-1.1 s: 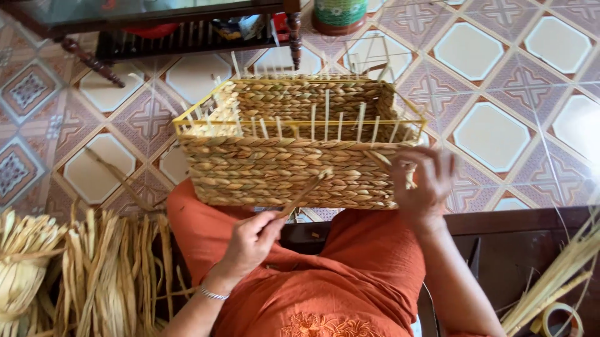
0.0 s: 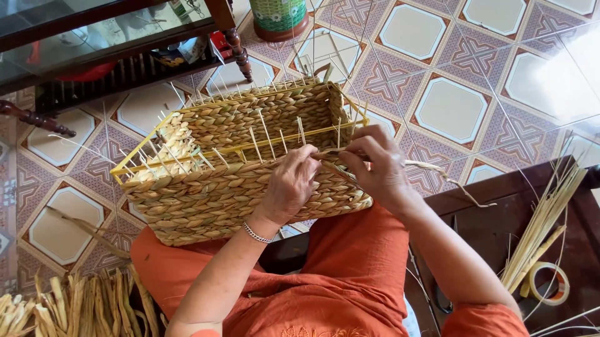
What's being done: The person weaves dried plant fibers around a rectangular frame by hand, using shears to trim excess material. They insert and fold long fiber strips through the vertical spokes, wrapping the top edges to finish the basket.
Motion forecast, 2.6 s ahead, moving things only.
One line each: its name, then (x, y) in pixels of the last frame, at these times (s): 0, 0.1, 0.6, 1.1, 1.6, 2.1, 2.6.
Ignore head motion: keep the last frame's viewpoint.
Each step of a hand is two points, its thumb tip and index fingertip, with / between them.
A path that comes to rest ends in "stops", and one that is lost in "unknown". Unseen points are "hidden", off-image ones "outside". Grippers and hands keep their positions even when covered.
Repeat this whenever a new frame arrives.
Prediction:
long dried fiber strip: (412, 164) (409, 163) (402, 155) (411, 169) (439, 167) (432, 179) (426, 181)
tan dried fiber strand: (343, 174) (336, 170) (337, 171) (358, 166) (392, 197) (383, 198) (401, 190)
left hand: (314, 168)/(316, 163) (313, 172)/(314, 167) (323, 147)/(319, 144) (330, 151)/(337, 139) (347, 161)/(341, 151) (337, 149)/(334, 150) (341, 145)/(346, 133)
right hand: (342, 155)/(350, 150) (333, 159)/(342, 153) (337, 161)/(344, 154) (360, 172)/(366, 165) (366, 143)/(363, 134) (359, 155)/(369, 158) (365, 178)/(364, 161)

